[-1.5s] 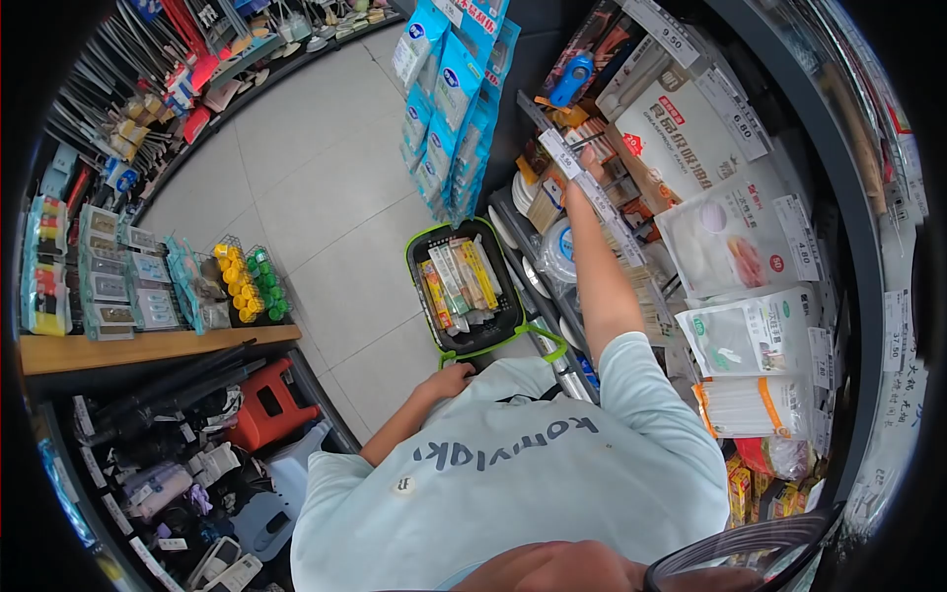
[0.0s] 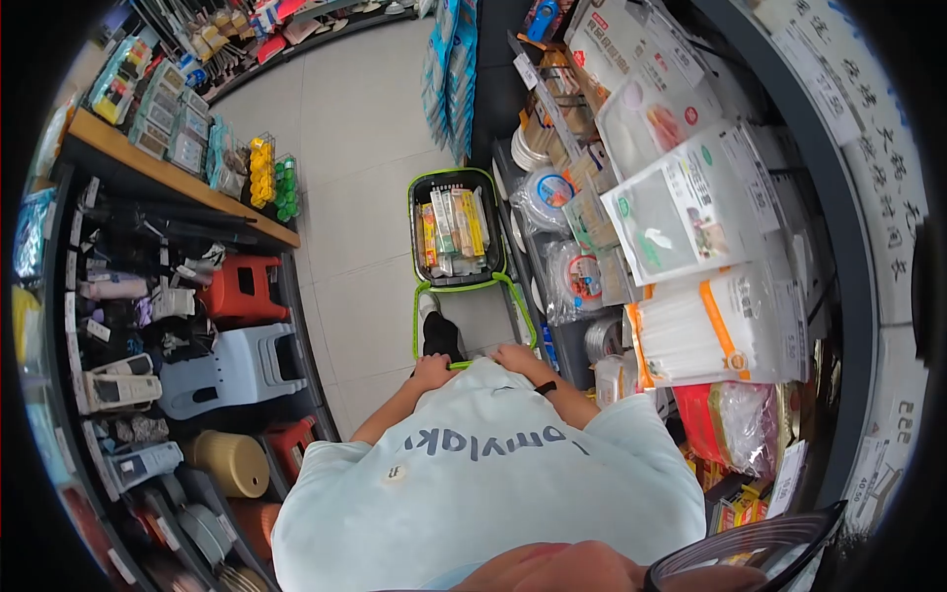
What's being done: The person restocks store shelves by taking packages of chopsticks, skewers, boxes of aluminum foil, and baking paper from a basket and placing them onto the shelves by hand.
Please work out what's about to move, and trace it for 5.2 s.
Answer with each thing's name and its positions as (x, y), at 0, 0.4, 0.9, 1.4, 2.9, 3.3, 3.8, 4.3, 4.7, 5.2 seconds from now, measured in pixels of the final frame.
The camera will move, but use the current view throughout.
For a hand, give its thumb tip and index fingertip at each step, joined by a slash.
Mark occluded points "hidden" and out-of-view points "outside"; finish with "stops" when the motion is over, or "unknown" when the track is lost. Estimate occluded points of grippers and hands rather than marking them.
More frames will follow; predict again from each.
black wheeled shopping basket with green handle: (456, 229) (465, 255) (460, 307) (463, 362) (512, 498) (522, 513) (518, 504) (518, 495) stops
left hand: (460, 373)/(448, 369) (471, 401)/(459, 392) (467, 451)/(461, 442) outside (530, 590)/(531, 583) outside/(537, 589) outside/(525, 588) stops
right hand: (490, 355)/(500, 357) (504, 379)/(515, 381) (487, 431)/(497, 430) (497, 490)/(507, 487) (553, 591)/(566, 580) outside/(570, 585) outside/(560, 588) stops

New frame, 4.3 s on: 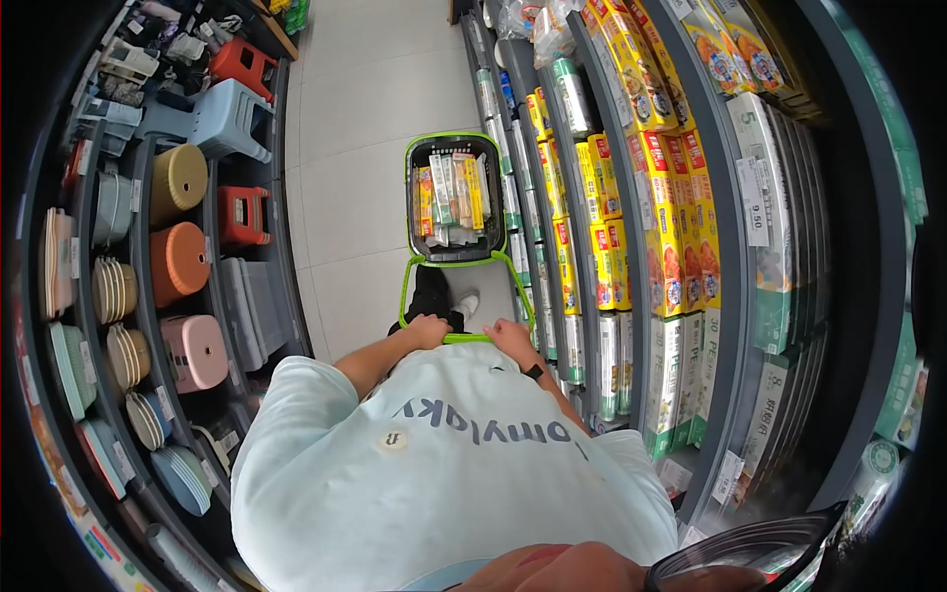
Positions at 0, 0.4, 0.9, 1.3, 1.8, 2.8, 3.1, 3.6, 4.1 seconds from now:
black wheeled shopping basket with green handle: (454, 198) (454, 196) (454, 195) (453, 193) (453, 196) (454, 170) (453, 175) (461, 196) (456, 195)
white and green aluminum foil box: (441, 189) (441, 189) (441, 189) (441, 189) (441, 189) (441, 189) (441, 189) (411, 118) (383, 77)
left hand: (444, 345)/(449, 335) (444, 343)/(449, 337) (442, 343)/(447, 336) (445, 343)/(449, 336) (442, 339)/(448, 332) (405, 289)/(414, 288) (405, 266)/(413, 267) (418, 282)/(425, 285) (420, 244)/(421, 230)
right hand: (484, 331)/(497, 334) (481, 339)/(496, 334) (480, 338)/(495, 332) (481, 339)/(496, 333) (480, 337)/(496, 330) (462, 250)/(475, 259) (443, 208)/(454, 213) (426, 205)/(435, 202) (432, 180)/(431, 179)

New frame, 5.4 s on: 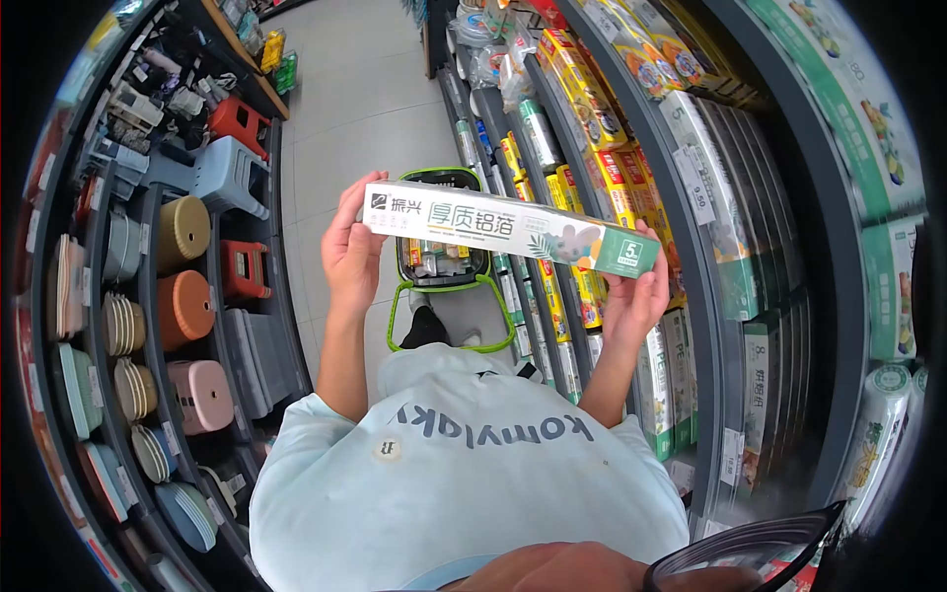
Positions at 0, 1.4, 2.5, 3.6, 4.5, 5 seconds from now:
white and green aluminum foil box: (507, 228) (525, 232) (530, 236) (531, 239) (524, 240) (521, 241)
left hand: (356, 222)/(371, 175) (407, 195)/(407, 178) (415, 194)/(423, 175) (408, 203)/(419, 174) (424, 225)/(410, 165) (428, 202)/(414, 167)
right hand: (652, 268)/(651, 230) (665, 253)/(636, 239) (660, 251)/(632, 251) (661, 257)/(641, 251) (630, 281)/(658, 250) (642, 298)/(671, 260)

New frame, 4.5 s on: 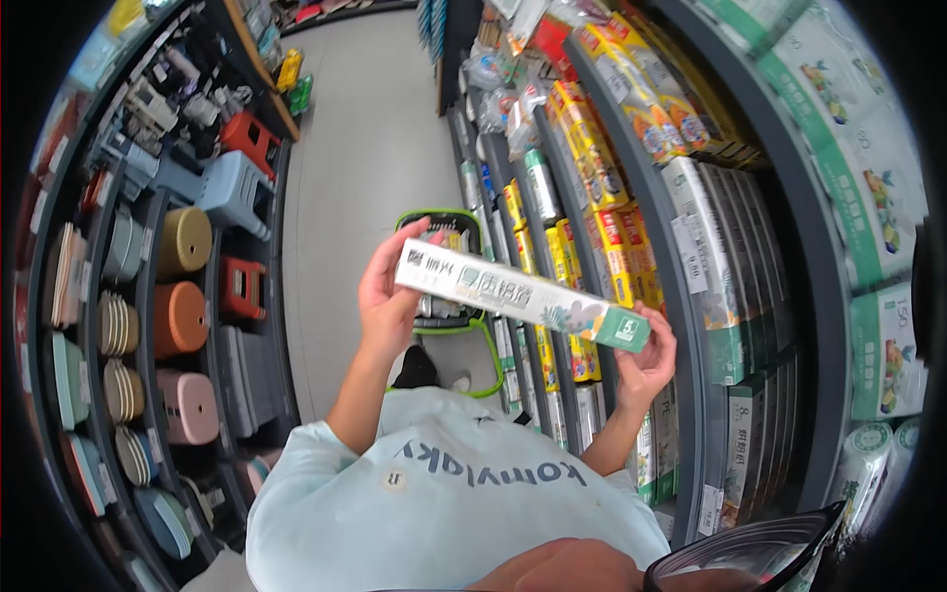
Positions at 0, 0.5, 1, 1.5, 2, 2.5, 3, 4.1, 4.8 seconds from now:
white and green aluminum foil box: (519, 295) (528, 295) (626, 340) (722, 286) (718, 258) (722, 259) (725, 260) (716, 253) (714, 245)
left hand: (424, 286)/(414, 226) (429, 264)/(418, 226) (558, 269)/(560, 224) (705, 215)/(722, 164) (702, 203)/(717, 156) (697, 258)/(737, 232) (684, 329)/(727, 292) (677, 341)/(727, 299) (678, 336)/(725, 291)
right hand: (619, 347)/(649, 319) (629, 367)/(661, 330) (722, 465)/(748, 424) (752, 416)/(786, 410) (753, 381)/(779, 376) (762, 429)/(804, 413) (798, 324)/(816, 314) (740, 330)/(769, 280) (736, 324)/(768, 285)

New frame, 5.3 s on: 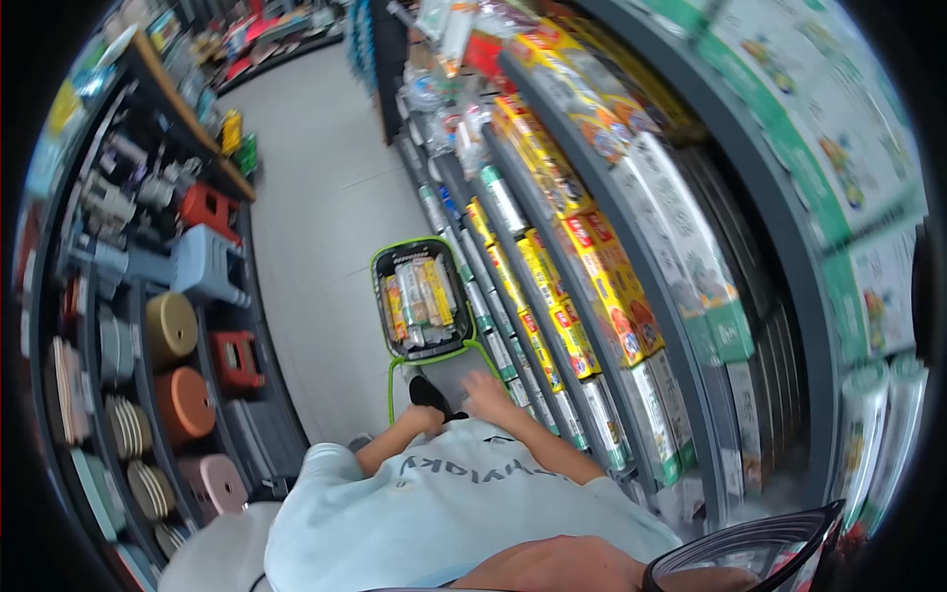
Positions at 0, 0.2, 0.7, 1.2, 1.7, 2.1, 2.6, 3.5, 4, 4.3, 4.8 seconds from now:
black wheeled shopping basket with green handle: (422, 299) (417, 293) (397, 261) (374, 221) (376, 196) (378, 168) (381, 159) (343, 118) (335, 102) (338, 96) (344, 79)
left hand: (440, 432)/(442, 420) (431, 442)/(427, 433) (406, 399)/(400, 396) (363, 336)/(355, 336) (357, 298)/(349, 300) (359, 262)/(350, 266) (365, 251)/(358, 253) (330, 188)/(330, 192) (321, 166)/(316, 167) (318, 152)/(313, 151) (326, 116)/(324, 120)
right hand: (465, 402)/(465, 381) (480, 428)/(484, 418) (476, 383)/(476, 383) (410, 328)/(430, 322) (408, 290)/(419, 283) (419, 254)/(422, 255) (426, 249)/(427, 252) (375, 180)/(384, 179) (361, 155)/(370, 156) (362, 148)/(368, 149) (372, 126)/(381, 133)

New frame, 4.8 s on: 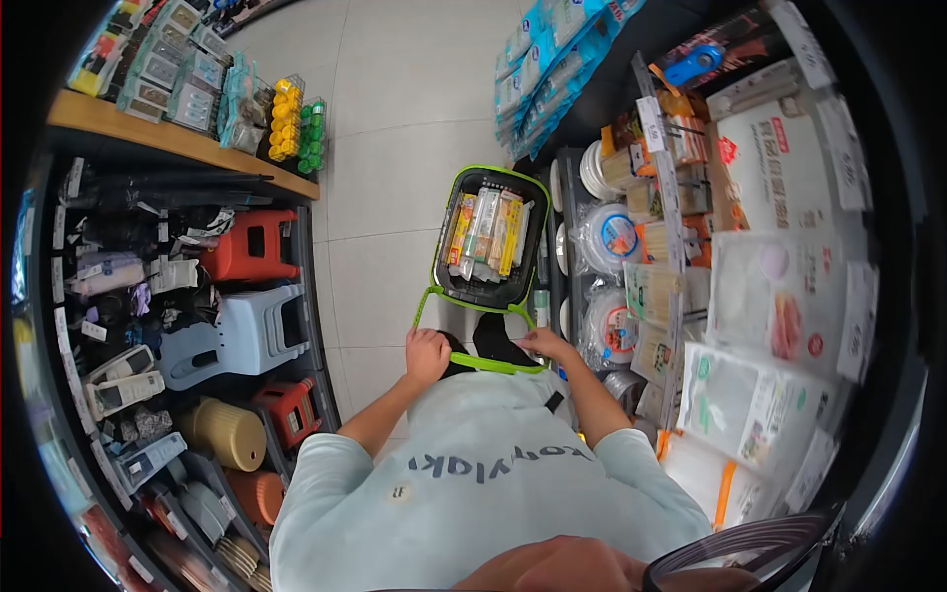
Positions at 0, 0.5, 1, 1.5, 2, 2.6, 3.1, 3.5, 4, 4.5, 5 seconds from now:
black wheeled shopping basket with green handle: (490, 238) (489, 215) (487, 202) (485, 199) (486, 199) (491, 201) (496, 201) (489, 214) stops
clear and mint green bag of bamboo chopsticks: (522, 234) (522, 234) (522, 234) (522, 234) (524, 222) (524, 224) (507, 248) (432, 290) (472, 322) (478, 283) (455, 293)
left hand: (448, 342)/(443, 340) (441, 370)/(431, 365) (426, 363)/(419, 356) (427, 355)/(420, 352) (431, 354)/(423, 352) (440, 359)/(434, 357) (456, 358)/(451, 354) (403, 268)/(431, 263) (393, 304)/(463, 302) (391, 275)/(445, 266) (362, 294)/(416, 282)
right hand: (516, 354)/(524, 342) (517, 286)/(525, 283) (479, 261)/(486, 259) (502, 246)/(514, 239) (510, 238)/(510, 241) (513, 240)/(520, 240) (501, 236)/(504, 242) (417, 343)/(421, 340) (486, 299)/(494, 264) (516, 344)/(518, 308) (465, 408)/(466, 386)

